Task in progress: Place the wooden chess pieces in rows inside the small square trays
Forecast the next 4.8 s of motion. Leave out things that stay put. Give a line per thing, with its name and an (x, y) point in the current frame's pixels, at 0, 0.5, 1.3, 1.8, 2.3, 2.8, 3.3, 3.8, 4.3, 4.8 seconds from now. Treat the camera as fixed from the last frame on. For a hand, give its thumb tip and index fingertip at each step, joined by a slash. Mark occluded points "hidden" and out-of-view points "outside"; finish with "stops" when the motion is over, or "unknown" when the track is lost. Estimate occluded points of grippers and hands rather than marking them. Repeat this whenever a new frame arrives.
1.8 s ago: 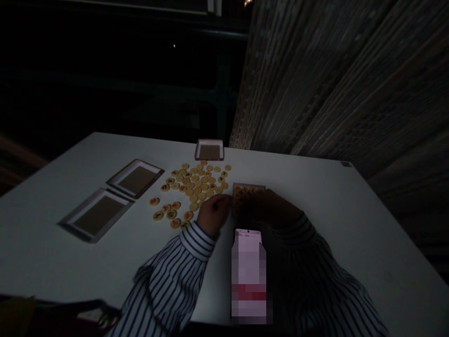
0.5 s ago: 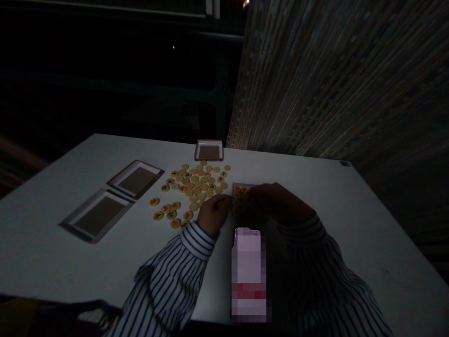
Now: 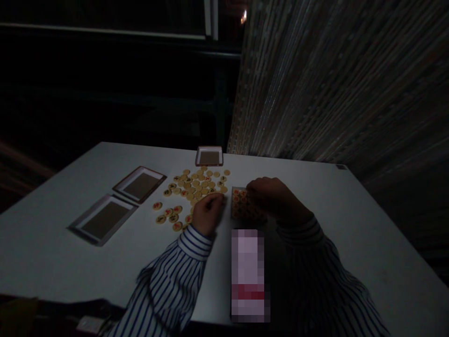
left hand: (222, 198)/(223, 196) (188, 183)/(189, 183) (179, 198)/(183, 195) (183, 201)/(188, 200) (185, 202)/(189, 200) (189, 204)/(193, 202) (193, 209)/(194, 199) (193, 209)/(194, 202) (194, 207)/(196, 199) (190, 202)/(193, 199)
right hand: (252, 193)/(250, 192) (246, 187)/(242, 184) (212, 208)/(209, 206) (203, 211)/(202, 207) (204, 211)/(204, 209) (203, 207)/(204, 210) (193, 206)/(192, 206) (188, 203)/(189, 209) (194, 202)/(194, 201) (193, 205)/(189, 201)

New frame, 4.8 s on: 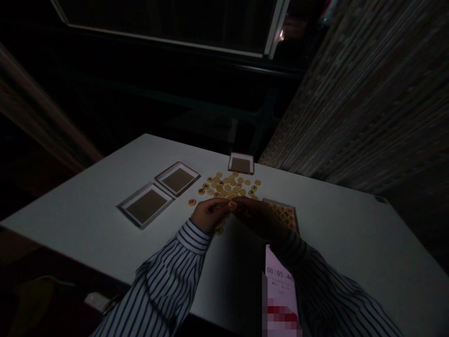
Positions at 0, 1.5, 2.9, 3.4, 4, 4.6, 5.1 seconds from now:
round wooden chess piece with dark character: hidden (226, 217) (220, 194) (222, 197) (237, 206) (258, 202) (270, 211)
round wooden chess piece with red character: (232, 205) hidden hidden (239, 220) (239, 220) hidden hidden
left hand: (231, 206)/(230, 203) (228, 218)/(225, 214) (216, 196)/(219, 191) (219, 197)/(221, 192) (238, 212)/(234, 199) (264, 209)/(256, 197) (271, 209)/(268, 204)
right hand: (236, 210)/(230, 205) (239, 219)/(242, 218) (240, 213)/(238, 207) (248, 207)/(246, 202) (272, 205)/(269, 197) (285, 208)/(280, 199) (286, 210)/(280, 207)

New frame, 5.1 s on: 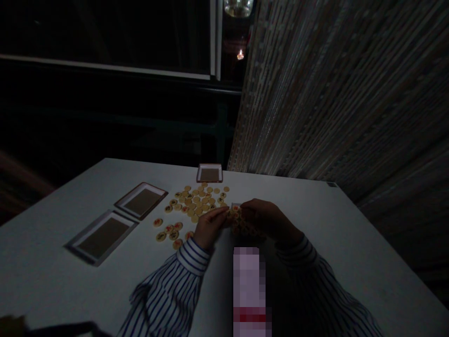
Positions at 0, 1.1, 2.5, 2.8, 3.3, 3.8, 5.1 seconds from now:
left hand: (230, 213)/(230, 209) (232, 217)/(233, 216) (227, 217)/(228, 217) stops
right hand: (244, 210)/(240, 209) (236, 221)/(236, 222) (237, 228)/(242, 229) (237, 226)/(241, 228) (237, 227)/(241, 229) (238, 228)/(242, 231) (256, 212)/(255, 213)

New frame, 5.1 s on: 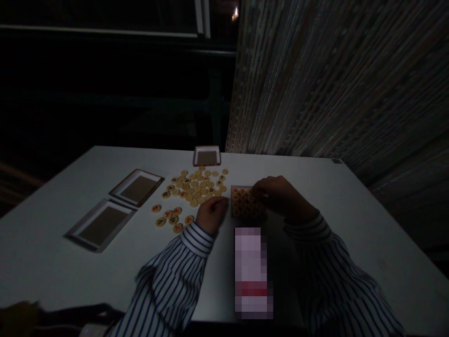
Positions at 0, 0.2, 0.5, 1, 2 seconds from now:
left hand: (226, 201)/(228, 201) (226, 202)/(228, 201) (226, 204)/(227, 202) (224, 227)/(231, 223) (169, 195)/(174, 191)
right hand: (256, 193)/(255, 194) (258, 192)/(257, 194) (259, 191)/(256, 191) (254, 195)/(252, 195) (216, 204)/(216, 202)

